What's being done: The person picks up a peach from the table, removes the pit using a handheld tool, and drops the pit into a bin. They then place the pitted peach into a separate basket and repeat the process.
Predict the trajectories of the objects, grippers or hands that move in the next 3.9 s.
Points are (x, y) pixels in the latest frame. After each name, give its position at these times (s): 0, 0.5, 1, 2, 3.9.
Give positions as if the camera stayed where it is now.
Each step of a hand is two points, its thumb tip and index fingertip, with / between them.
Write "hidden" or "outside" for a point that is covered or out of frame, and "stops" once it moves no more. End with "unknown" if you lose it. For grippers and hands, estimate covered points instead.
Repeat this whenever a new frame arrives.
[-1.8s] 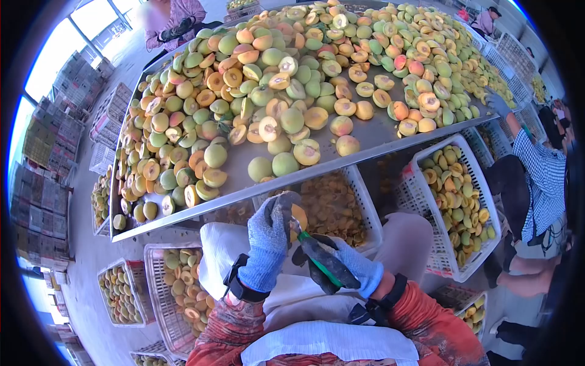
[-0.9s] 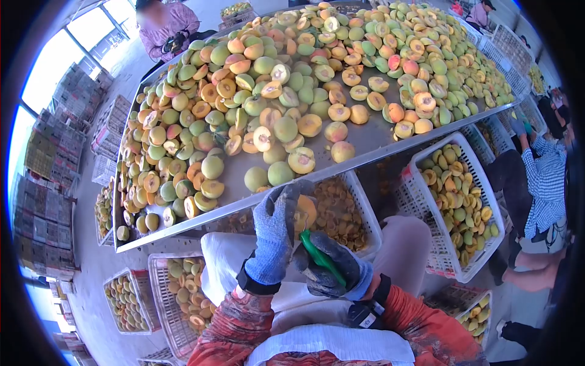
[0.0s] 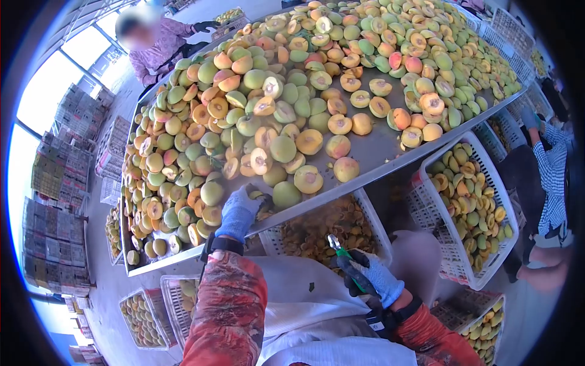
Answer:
green-handled pitting tool: (344, 255) (319, 265) (297, 267) (304, 274) (336, 292)
green-yellow peach half: (259, 197) (261, 195) (264, 244) (285, 258) (293, 241)
left hand: (261, 199)/(250, 188) (266, 198)/(247, 194) (269, 248)/(258, 220) (274, 257)/(278, 242) (275, 231)/(283, 220)
right hand: (344, 260)/(340, 266) (323, 279)/(317, 272) (303, 282)/(308, 262) (307, 290)/(315, 267) (339, 316)/(320, 302)

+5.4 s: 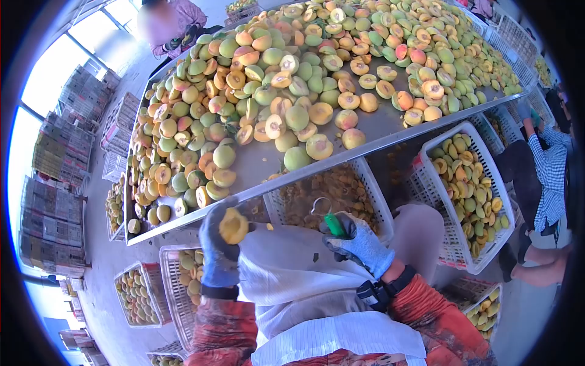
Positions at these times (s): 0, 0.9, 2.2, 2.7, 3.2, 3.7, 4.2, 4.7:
green-handled pitting tool: (332, 221) (348, 213) (305, 254) (302, 252) (298, 240) (301, 241) (296, 236) (290, 242)
green peach half: (297, 159) (252, 158) (288, 242) (279, 243) (282, 232) (280, 230) (275, 224) (266, 220)
reddish peach pit: hidden (250, 162) (290, 245) (283, 245) (282, 231) (282, 228) (279, 223) hidden
left hand: (221, 216)/(230, 207) (247, 151)/(260, 146) (277, 230)/(285, 212) (264, 230)/(277, 212) (266, 221)/(278, 214) (255, 215)/(274, 200) (271, 215)/(272, 200) (258, 218)/(260, 201)
right hand: (327, 242)/(329, 226) (347, 225)/(352, 203) (302, 269)/(309, 251) (296, 266)/(308, 250) (301, 256)/(308, 236) (306, 256)/(310, 234) (295, 262)/(301, 236) (291, 266)/(293, 241)

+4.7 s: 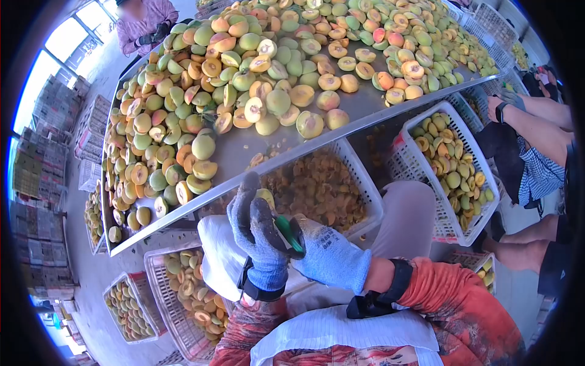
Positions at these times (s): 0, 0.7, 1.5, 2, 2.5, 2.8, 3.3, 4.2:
green-handled pitting tool: (286, 229) (282, 222) (289, 222) (302, 237) (293, 212) (300, 220) (283, 222) (301, 214)
green peach half: (264, 203) (273, 202) (277, 202) (286, 225) (281, 193) (285, 206) (277, 199) (285, 184)
reddish peach pit: hidden hidden hidden (285, 223) (278, 193) (283, 205) hidden hidden
left hand: (253, 203)/(253, 184) (261, 187)/(266, 177) (278, 194)/(273, 174) (283, 200)/(302, 206) (266, 181)/(270, 171) (271, 185)/(284, 182) (257, 186)/(262, 173) (276, 174)/(272, 154)
right hand: (291, 254)/(288, 227) (285, 248)/(289, 220) (301, 245)/(300, 213) (315, 255)/(313, 224) (297, 237)/(305, 209) (312, 245)/(312, 210) (296, 243)/(293, 220) (295, 243)/(292, 228)

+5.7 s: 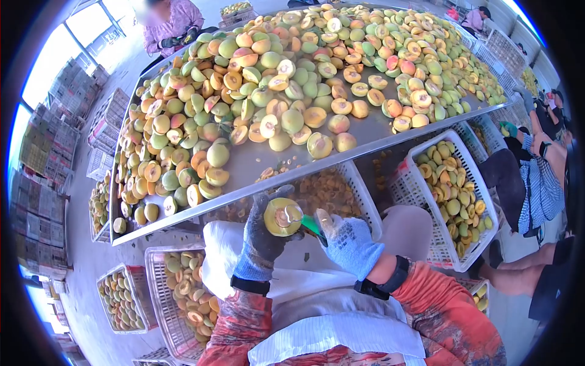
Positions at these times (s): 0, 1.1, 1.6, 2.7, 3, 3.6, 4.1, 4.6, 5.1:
green-handled pitting tool: (308, 223) (311, 222) (298, 236) (294, 232) (303, 230) (290, 236) (301, 224) (332, 212) (345, 189)
green peach half: (282, 217) (283, 211) (281, 219) (275, 209) (278, 218) (275, 212) (289, 208) (319, 185) (327, 181)
reddish peach pit: (284, 217) (285, 212) (286, 218) (283, 209) (282, 217) (279, 211) (289, 208) (310, 191) (325, 179)
left hand: (255, 196)/(282, 191) (269, 197)/(281, 180) (289, 221)/(279, 194) (265, 208)/(264, 172) (260, 203)/(279, 187) (263, 217)/(269, 176) (277, 192)/(285, 182) (329, 187)/(325, 170) (332, 163)/(327, 162)
right hand: (323, 236)/(322, 214) (316, 241)/(321, 216) (307, 253)/(310, 230) (290, 250)/(303, 229) (308, 247)/(315, 222) (289, 251)/(295, 228) (316, 241)/(317, 215) (332, 229)/(331, 220) (352, 207)/(345, 201)

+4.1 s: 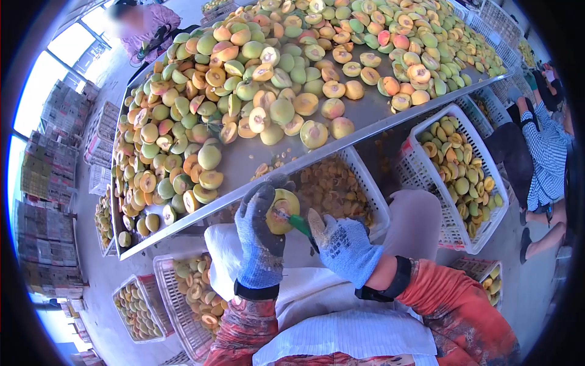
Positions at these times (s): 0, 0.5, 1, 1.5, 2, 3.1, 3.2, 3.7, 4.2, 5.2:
green-handled pitting tool: (299, 224) (331, 208) (344, 181) (358, 174) (345, 196) (343, 207) (342, 212) (352, 227) (351, 221) (367, 192)
green peach half: (282, 211) (315, 180) (325, 173) (312, 159) (233, 192) hidden hidden hidden hidden hidden
green peach half: (282, 111) (282, 111) (282, 111) (282, 111) (282, 111) (282, 111) (282, 111) (282, 111) (282, 111) (264, 108)
reddish peach pit: (282, 211) (305, 188) (322, 172) (344, 160) (330, 180) (328, 200) (325, 200) (330, 213) (330, 209) hidden
left hand: (267, 196)/(275, 183) (326, 181)/(320, 162) (327, 153)/(323, 152) (295, 138)/(308, 134) (202, 189)/(233, 176) (317, 211)/(306, 184) (321, 213)/(319, 181) (334, 211)/(337, 197) (347, 212)/(341, 196) (271, 108)/(263, 96)
right hand: (317, 241)/(315, 213) (332, 227)/(332, 216) (353, 200)/(346, 194) (361, 190)/(364, 173) (341, 214)/(344, 204) (353, 217)/(349, 192) (346, 224)/(345, 200) (363, 246)/(339, 236) (353, 242)/(350, 232) (366, 206)/(363, 205)

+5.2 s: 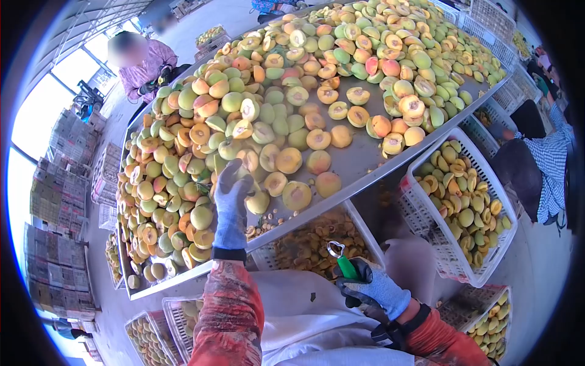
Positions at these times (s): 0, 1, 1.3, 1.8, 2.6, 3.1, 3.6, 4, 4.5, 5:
green-handled pitting tool: (345, 264) (280, 323) (295, 280) (293, 310) (290, 303) (327, 260) (336, 260) (331, 260) (334, 265) (320, 282)
green peach half: (241, 176) (256, 296) (273, 269) (286, 270) (278, 263) (269, 230) (243, 237) hidden hidden hidden
pale yellow peach half: (244, 185) (244, 185) (244, 185) (244, 185) (244, 185) (244, 185) (244, 185) (244, 185) (233, 181) (192, 245)
left hand: (246, 180)/(240, 163) (248, 292)/(253, 276) (266, 257)/(269, 247) (287, 268)/(291, 256) (270, 250)/(278, 240) (275, 231)/(272, 213) (227, 240)/(235, 220) (190, 324)/(180, 317) (247, 180)/(229, 176) (183, 240)/(193, 227)
right hand: (341, 282)/(342, 276) (277, 338)/(278, 313) (299, 302)/(301, 277) (290, 336)/(295, 320) (285, 327)/(282, 306) (325, 272)/(328, 253) (339, 278)/(344, 255) (332, 275)/(342, 258) (332, 282)/(341, 261) (317, 300)/(326, 283)

